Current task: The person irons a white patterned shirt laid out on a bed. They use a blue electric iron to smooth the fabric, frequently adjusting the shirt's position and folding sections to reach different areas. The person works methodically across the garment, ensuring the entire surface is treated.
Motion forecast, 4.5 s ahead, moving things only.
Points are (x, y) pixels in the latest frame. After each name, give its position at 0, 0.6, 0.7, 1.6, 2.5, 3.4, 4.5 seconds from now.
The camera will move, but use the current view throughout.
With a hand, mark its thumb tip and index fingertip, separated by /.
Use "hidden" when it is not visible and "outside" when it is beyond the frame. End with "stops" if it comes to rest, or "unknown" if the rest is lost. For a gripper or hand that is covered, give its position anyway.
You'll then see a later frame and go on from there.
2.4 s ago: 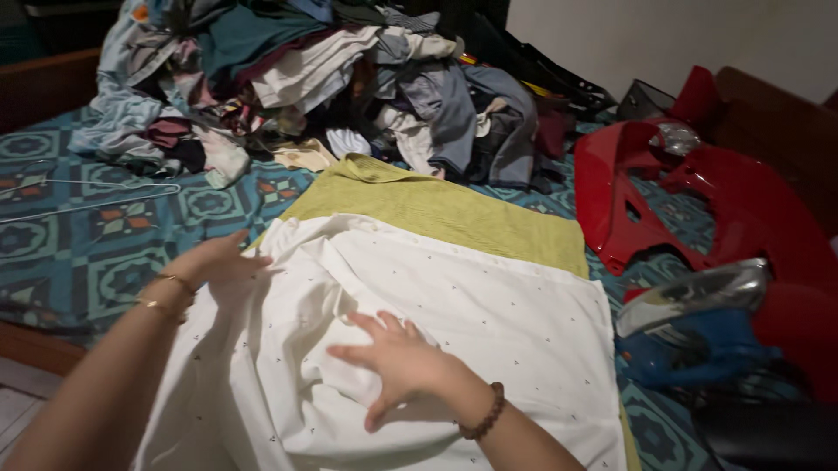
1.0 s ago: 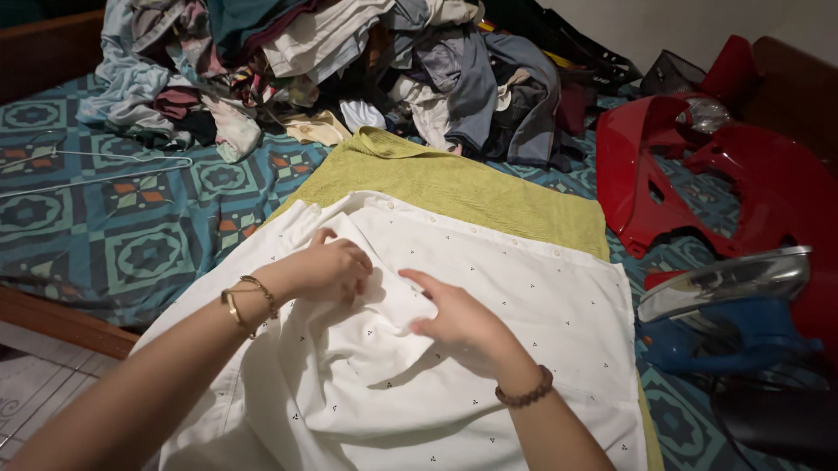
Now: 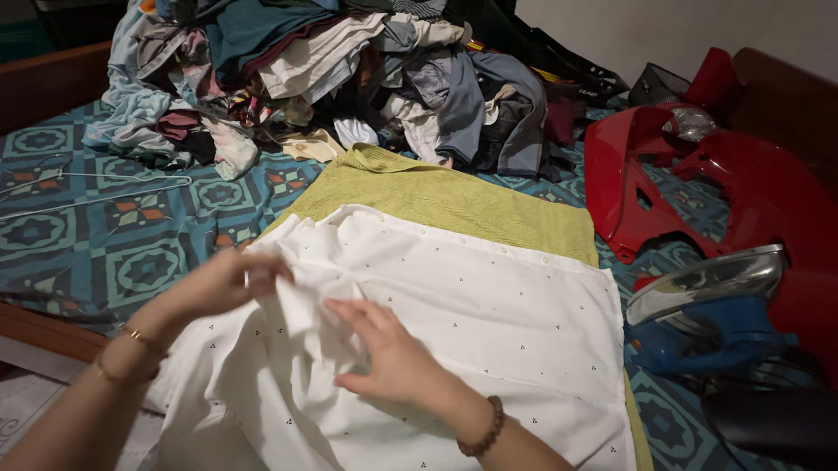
white patterned shirt: (399, 347) (399, 344) (393, 339) (399, 337) (412, 312) (404, 321) (421, 348)
blue electric iron: (707, 314) (707, 314) (707, 314) (707, 314) (707, 314) (707, 314) (746, 315)
left hand: (272, 290)/(291, 282) (338, 257)/(343, 241) (355, 256)/(361, 229) (396, 231)/(407, 219) (419, 235)/(422, 213) (396, 264)/(406, 243) (518, 328)/(549, 282)
right hand: (346, 373)/(334, 306) (387, 375)/(378, 339) (386, 386)/(376, 353) (428, 312)/(420, 313) (510, 247)/(508, 237) (522, 325)/(542, 297) (761, 330)/(775, 328)

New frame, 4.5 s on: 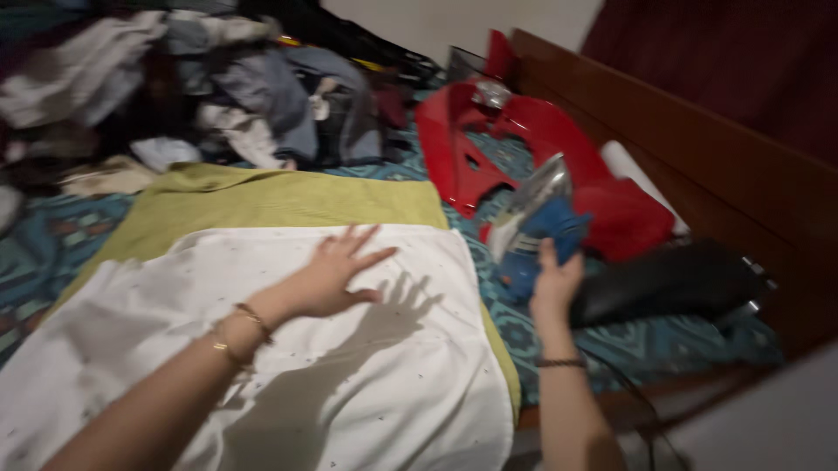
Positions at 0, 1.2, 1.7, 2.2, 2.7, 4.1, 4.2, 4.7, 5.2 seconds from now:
white patterned shirt: (288, 353) (246, 382) (240, 387) (242, 387) (243, 378) (254, 367) (255, 370) (252, 360) (259, 350)
blue electric iron: (537, 233) (261, 306) (250, 316) (283, 322) (281, 320) (244, 299) (243, 299) (233, 300) (192, 290)
left hand: (378, 300)/(394, 250) (102, 390)/(117, 384) (73, 363)/(90, 369) (89, 374)/(142, 354) (114, 385)/(156, 371) (56, 314)/(43, 310) (56, 307)/(40, 307) (9, 273)/(12, 279) (18, 274)/(10, 279)
right hand: (547, 241)/(556, 237) (224, 296)/(248, 270) (218, 310)/(238, 285) (266, 324)/(263, 304) (268, 319)/(270, 298) (225, 293)/(245, 268) (222, 292)/(243, 267) (206, 293)/(229, 266) (152, 287)/(181, 256)

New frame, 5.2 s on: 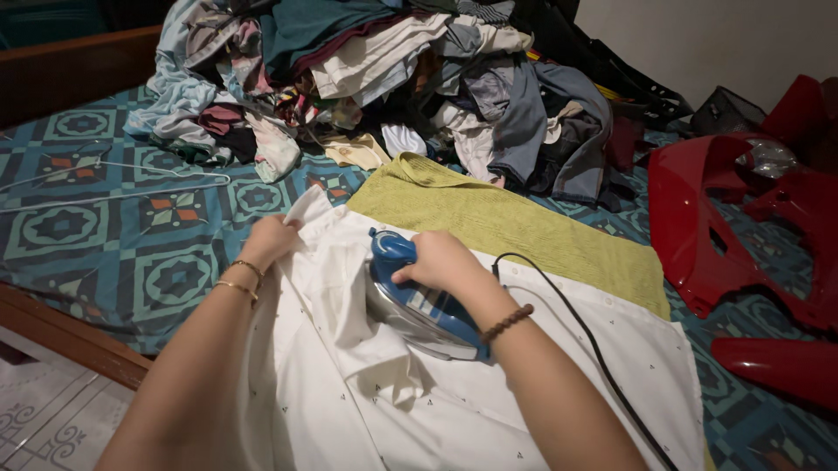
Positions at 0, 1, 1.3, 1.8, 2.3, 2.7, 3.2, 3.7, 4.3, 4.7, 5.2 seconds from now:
white patterned shirt: (439, 364) (435, 359) (432, 371) (430, 357) (443, 347) (447, 347) (449, 346) (443, 350) (449, 345) stops
blue electric iron: (423, 298) (393, 286) (444, 310) (434, 297) (399, 269) (416, 272) (391, 265) (399, 270) (410, 268) (394, 253) (414, 264)
left hand: (300, 226)/(292, 227) (311, 235)/(302, 211) (330, 241)/(302, 205) (330, 195)/(325, 190) (329, 229)/(299, 205) (306, 218)/(298, 222) (306, 222)/(300, 218) (296, 222)/(289, 213) (335, 206)/(324, 197) (327, 209)/(309, 194) (317, 198)/(305, 187)
right hand: (395, 283)/(421, 260) (363, 267)/(389, 246) (424, 293)/(443, 271) (414, 278)/(440, 258) (369, 245)/(397, 226) (390, 256)/(412, 236) (363, 253)/(377, 231) (371, 247)/(398, 231) (385, 246)/(414, 232) (368, 225)/(397, 212) (386, 240)/(416, 229)

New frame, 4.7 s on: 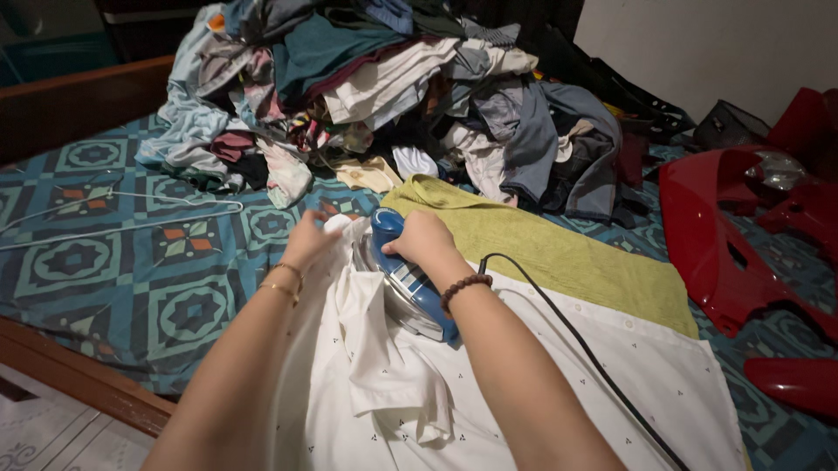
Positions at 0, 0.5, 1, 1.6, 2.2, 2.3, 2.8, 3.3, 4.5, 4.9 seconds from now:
white patterned shirt: (465, 366) (468, 373) (463, 374) (464, 372) (460, 391) (460, 394) (455, 406) (473, 422) (440, 374) (436, 365)
blue electric iron: (411, 280) (432, 291) (420, 285) (420, 292) (460, 318) (454, 314) (503, 356) (498, 356) (485, 331) (456, 301)
left hand: (340, 235)/(321, 220) (331, 224)/(319, 214) (318, 263)/(306, 244) (310, 247)/(303, 234) (317, 254)/(307, 221) (327, 262)/(315, 221) (353, 421)/(406, 370) (370, 381)/(382, 379) (372, 230)/(371, 225) (373, 225)/(372, 219)
right hand: (385, 253)/(413, 239) (403, 268)/(433, 255) (392, 258)/(418, 244) (386, 277)/(405, 253) (444, 305)/(460, 282) (430, 296)/(452, 275) (481, 337)/(497, 315) (477, 340)/(495, 315) (464, 307)/(489, 289) (437, 271)/(466, 260)

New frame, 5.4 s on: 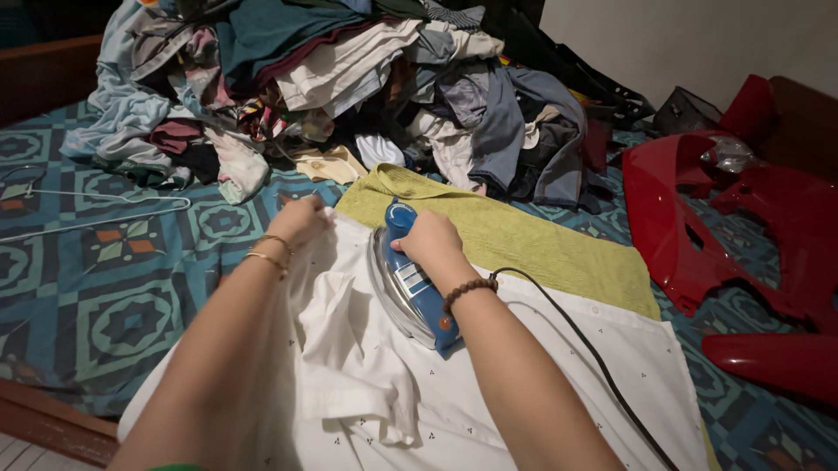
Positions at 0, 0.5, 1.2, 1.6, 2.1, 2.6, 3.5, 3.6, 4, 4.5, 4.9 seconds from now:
white patterned shirt: (419, 366) (424, 370) (418, 371) (432, 366) (426, 364) (435, 372) (468, 419) (475, 419) (477, 419) (486, 443) (486, 443)
blue electric iron: (412, 281) (418, 285) (417, 294) (401, 281) (389, 278) (415, 295) (463, 335) (463, 336) (407, 297) (462, 335) (564, 403)
left hand: (326, 220)/(319, 214) (328, 244)/(308, 220) (297, 229)/(288, 233) (301, 224)/(295, 230) (308, 235)/(301, 235) (306, 234)/(294, 235) (313, 407)/(340, 359) (315, 394)/(316, 370) (331, 356)/(327, 352) (380, 330)/(375, 304) (419, 334)/(417, 307)
right hand: (394, 247)/(420, 232) (396, 246)/(423, 233) (393, 253)/(419, 242) (375, 251)/(403, 240) (363, 244)/(391, 229) (390, 260)/(416, 247) (441, 316)/(459, 295) (442, 320)/(461, 297) (376, 276)/(404, 258) (438, 312)/(462, 288) (538, 373)/(565, 353)

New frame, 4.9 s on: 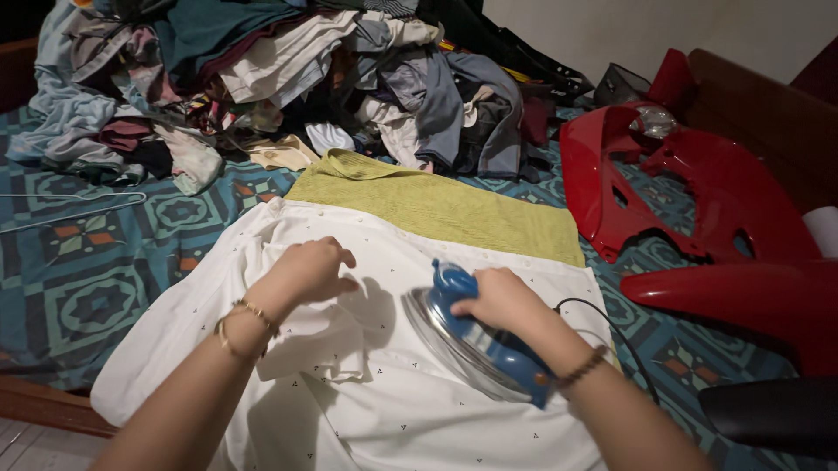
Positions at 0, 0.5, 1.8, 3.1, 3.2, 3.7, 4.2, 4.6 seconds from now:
white patterned shirt: (367, 347) (367, 347) (378, 344) (393, 347) (397, 346) (385, 353) (385, 353) (374, 359)
blue electric iron: (477, 335) (473, 341) (431, 288) (473, 301) (484, 305) (503, 310) (445, 305) (491, 322)
left hand: (352, 290)/(350, 268) (378, 215)/(373, 218) (462, 310)/(449, 278) (526, 319)/(509, 287) (539, 323)/(523, 290) (506, 298)/(498, 279) (261, 370)/(308, 320) (288, 330)/(292, 338)
right hand: (454, 312)/(479, 295) (453, 320)/(470, 308) (593, 320)/(614, 333) (632, 358)/(630, 318) (631, 356)/(635, 316) (522, 283)/(517, 256) (418, 278)/(427, 270) (474, 302)/(467, 281)

